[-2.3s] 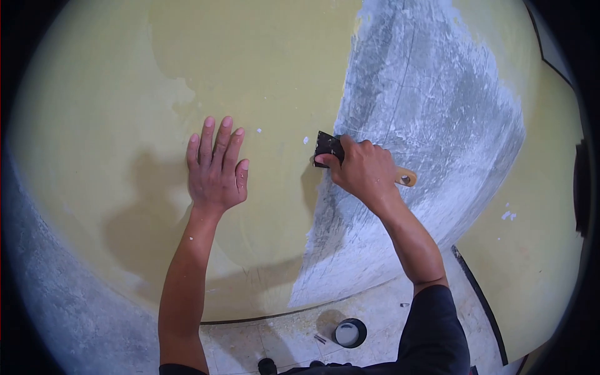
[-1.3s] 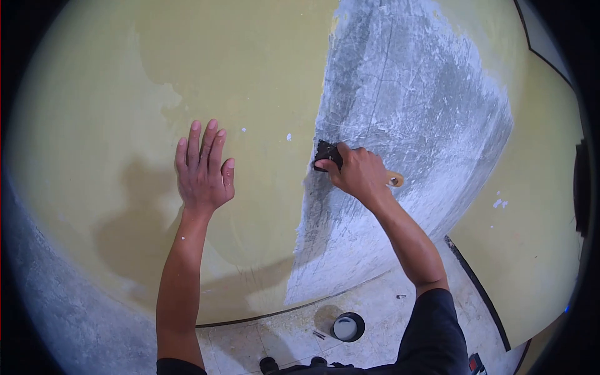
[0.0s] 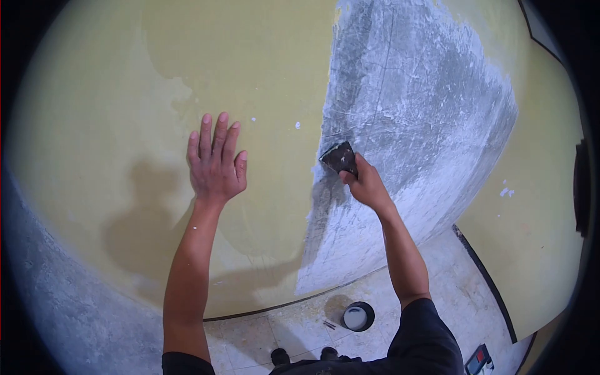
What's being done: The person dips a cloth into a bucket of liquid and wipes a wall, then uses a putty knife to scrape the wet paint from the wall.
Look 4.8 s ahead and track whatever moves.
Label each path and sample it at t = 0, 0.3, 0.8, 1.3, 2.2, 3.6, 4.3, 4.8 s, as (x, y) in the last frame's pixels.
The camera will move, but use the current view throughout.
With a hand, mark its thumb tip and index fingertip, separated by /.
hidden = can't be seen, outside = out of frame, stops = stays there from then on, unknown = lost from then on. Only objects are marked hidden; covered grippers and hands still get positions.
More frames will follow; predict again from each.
putty knife with dark blade and wooden handle: (343, 161) (346, 177) (336, 173) (331, 164) (335, 166) (333, 159) (334, 161) (332, 163)
left hand: (240, 151)/(234, 121) (242, 150)/(236, 120) (242, 151)/(229, 124) (241, 151)/(226, 125) (241, 149)/(222, 124) (242, 152)/(222, 126) (249, 154)/(240, 126) (250, 155)/(242, 128)
right hand: (337, 168)/(348, 165) (330, 180)/(343, 180) (318, 175)/(330, 178) (315, 169)/(328, 169) (317, 167)/(328, 169) (314, 161)/(327, 164) stops

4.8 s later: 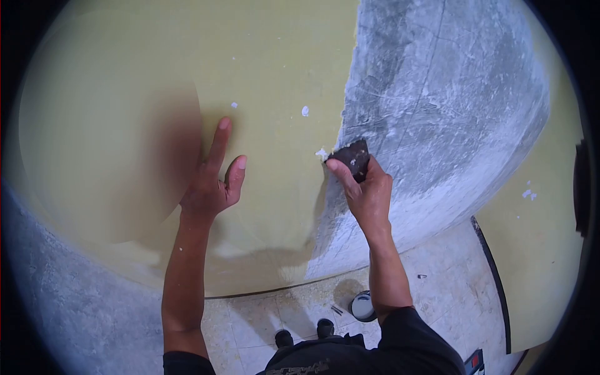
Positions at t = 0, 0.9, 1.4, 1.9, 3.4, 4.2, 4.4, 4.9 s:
putty knife with dark blade and wooden handle: (354, 162) (360, 156) (337, 147) (375, 192) (371, 157) (351, 163) (349, 164) (359, 171)
left hand: (238, 152)/(223, 116) (237, 155)/(221, 117) (235, 161)/(222, 122) (304, 194)/(307, 156) (247, 171)/(233, 146) (249, 174)/(234, 148) (250, 175)/(238, 149) unknown
right hand: (329, 162)/(347, 166) (330, 156)/(351, 162) (306, 153)/(342, 159) (366, 196)/(378, 200) (348, 151)/(365, 159) (332, 169)/(360, 176) (330, 169)/(355, 173) (338, 178)/(360, 179)

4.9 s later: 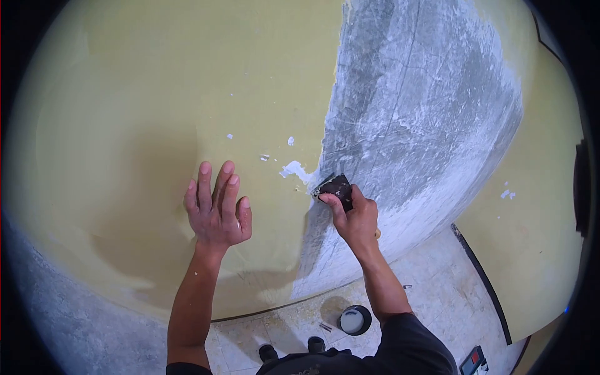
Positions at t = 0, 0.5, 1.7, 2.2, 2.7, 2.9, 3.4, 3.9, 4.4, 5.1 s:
putty knife with dark blade and wooden handle: (338, 191) (322, 183) (340, 177) (341, 166) (342, 168) (341, 175) (333, 169) (298, 154) (333, 186) (381, 259)
right hand: (319, 198)/(339, 198) (307, 192)/(324, 193) (322, 179)/(345, 178) (322, 170)/(345, 175) (322, 169)/(346, 171) (322, 176)/(345, 179) (311, 169)/(334, 173) (275, 159)/(308, 158) (318, 193)/(336, 188) (374, 260)/(377, 261)

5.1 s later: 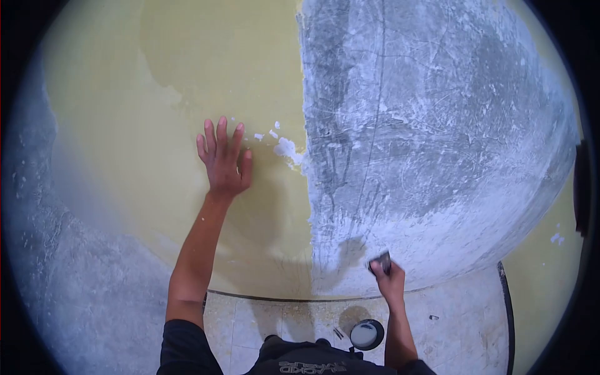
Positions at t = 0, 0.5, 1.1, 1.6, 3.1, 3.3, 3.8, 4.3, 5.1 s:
putty knife with dark blade and wooden handle: (382, 264) (338, 137) (342, 142) (333, 153) (332, 150) (313, 143) (336, 155) (321, 151) (320, 139)
left hand: (247, 152)/(239, 124) (236, 155)/(237, 132) stops
right hand: (372, 263)/(379, 266) (317, 137)/(348, 139) (322, 143)/(351, 145) (313, 153)/(341, 158) (315, 150)/(342, 157) (298, 145)/(326, 151) (315, 152)/(344, 159) (305, 152)/(334, 160) (303, 137)/(332, 152)

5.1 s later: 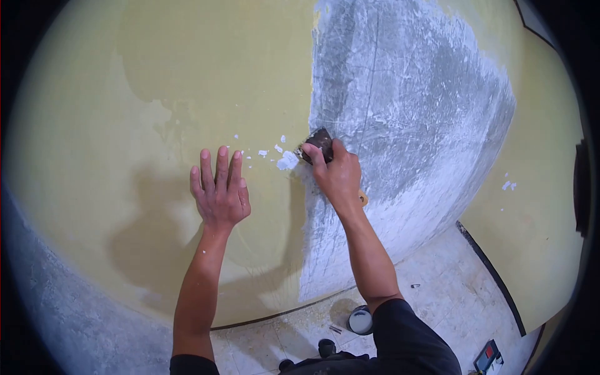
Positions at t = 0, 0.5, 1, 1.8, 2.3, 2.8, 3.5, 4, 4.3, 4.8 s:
putty knife with dark blade and wooden handle: (321, 147) (352, 223) (334, 186) (317, 170) (309, 174) (299, 180) (332, 211) (332, 206) (322, 185) (318, 185)
left hand: (237, 180)/(234, 151) (298, 177)/(287, 143) (254, 173)/(254, 150) (253, 180)/(256, 157) (235, 190)/(238, 171) (237, 190)/(237, 174) (283, 185)/(287, 165) (226, 164)/(241, 149) (231, 181)/(242, 163) (228, 187)/(247, 179)
right hand: (307, 148)/(331, 158) (346, 234)/(347, 225) (326, 189)/(334, 191) (305, 170)/(324, 182) (298, 173)/(317, 184) (283, 181)/(304, 187) (327, 212)/(333, 218) (325, 206)/(335, 211) (314, 182)/(332, 186) (308, 188)/(327, 190)

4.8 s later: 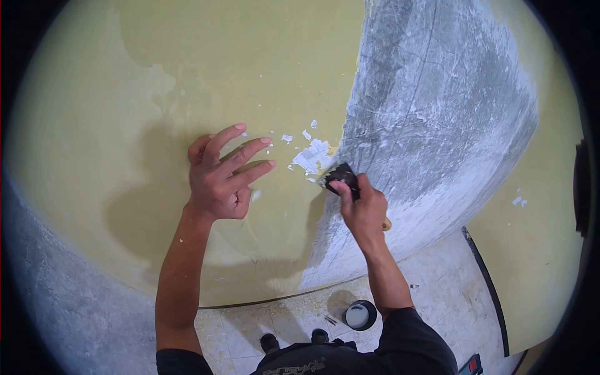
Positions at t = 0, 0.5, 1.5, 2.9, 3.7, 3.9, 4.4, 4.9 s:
putty knife with dark blade and wooden handle: (345, 181) (354, 166) (340, 161) (336, 182) (341, 187) (349, 187) (331, 184) (318, 176)
left hand: (240, 177)/(265, 169) (237, 181)/(266, 159) (234, 181)/(263, 155) (237, 182)/(265, 151) stops
right hand: (333, 183)/(353, 188) (344, 168)/(364, 171) (324, 171)/(348, 171) (324, 186)/(343, 187) (333, 189)/(352, 189) (338, 187)/(358, 191) (319, 188)/(340, 188) (305, 180)/(328, 184)

